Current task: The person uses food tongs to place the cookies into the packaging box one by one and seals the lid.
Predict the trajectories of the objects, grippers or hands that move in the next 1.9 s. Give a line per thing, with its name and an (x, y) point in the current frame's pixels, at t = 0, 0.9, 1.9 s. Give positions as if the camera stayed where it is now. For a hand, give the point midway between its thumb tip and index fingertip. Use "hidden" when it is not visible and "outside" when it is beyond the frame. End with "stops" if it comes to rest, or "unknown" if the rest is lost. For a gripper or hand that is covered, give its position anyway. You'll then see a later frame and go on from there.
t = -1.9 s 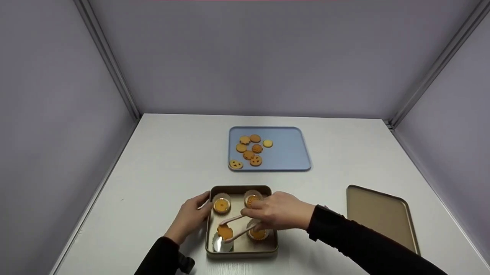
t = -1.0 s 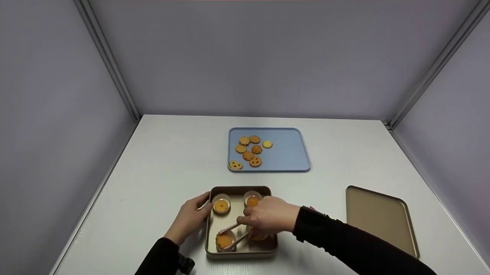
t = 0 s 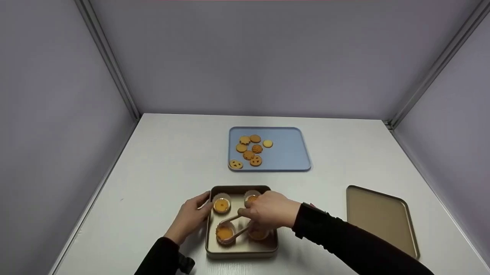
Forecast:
pink-tipped food tongs: (240, 224) (243, 223) (265, 186)
right hand: (247, 221) (249, 222) (267, 187)

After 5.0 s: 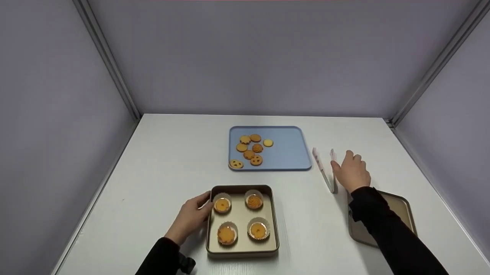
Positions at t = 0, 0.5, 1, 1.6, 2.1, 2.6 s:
square gold tin lid: (384, 217) (384, 217) (384, 217) (390, 219) (403, 203) (397, 178)
right hand: (341, 158) (354, 179) (353, 193) (354, 198) (377, 187) (385, 166)

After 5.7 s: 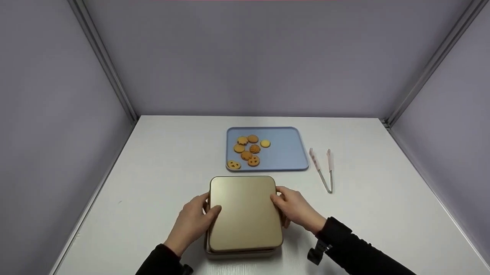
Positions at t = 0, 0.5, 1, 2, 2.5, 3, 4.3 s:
left hand: (217, 202) (213, 204) (213, 204) (212, 195) (214, 188) (213, 188) (222, 200)
right hand: (267, 196) (265, 202) (265, 201) (268, 190) (266, 182) (265, 182) (264, 194)

